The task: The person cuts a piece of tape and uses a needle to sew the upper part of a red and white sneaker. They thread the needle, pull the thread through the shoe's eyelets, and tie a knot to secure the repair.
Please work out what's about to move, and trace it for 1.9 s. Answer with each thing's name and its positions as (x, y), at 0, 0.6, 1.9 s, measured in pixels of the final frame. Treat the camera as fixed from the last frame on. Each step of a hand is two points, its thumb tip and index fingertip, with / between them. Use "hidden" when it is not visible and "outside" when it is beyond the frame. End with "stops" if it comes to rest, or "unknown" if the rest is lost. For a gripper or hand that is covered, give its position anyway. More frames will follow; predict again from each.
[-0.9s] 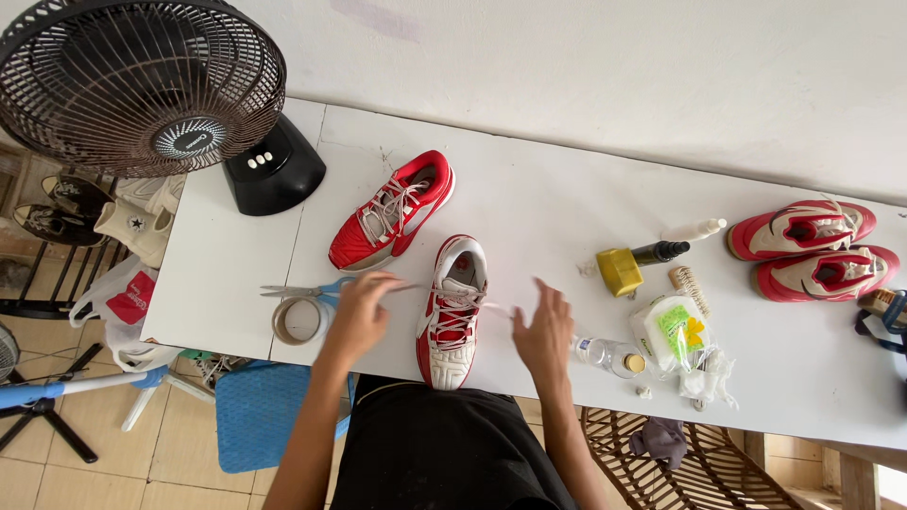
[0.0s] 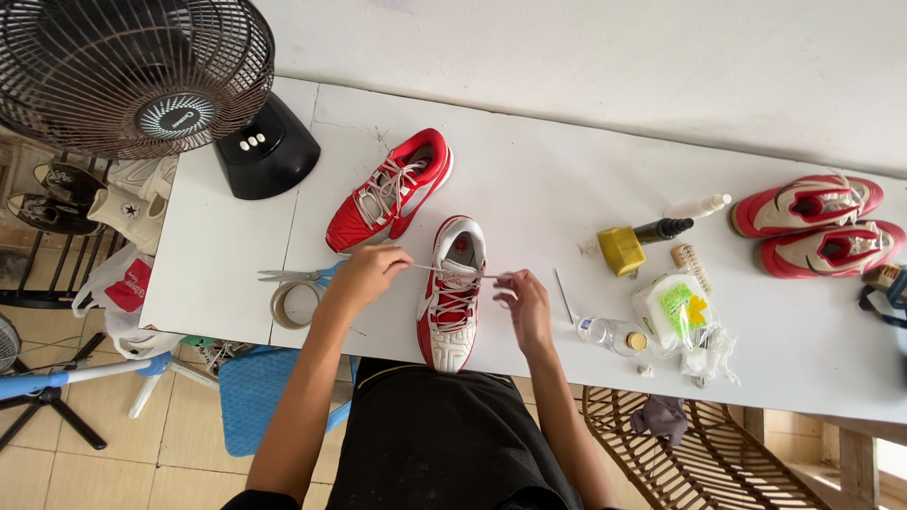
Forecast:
left hand: (407, 263)/(409, 265) (460, 280)/(464, 269) (456, 275)/(457, 271)
right hand: (518, 274)/(506, 280) (452, 283)/(449, 275) (458, 283)/(466, 260)

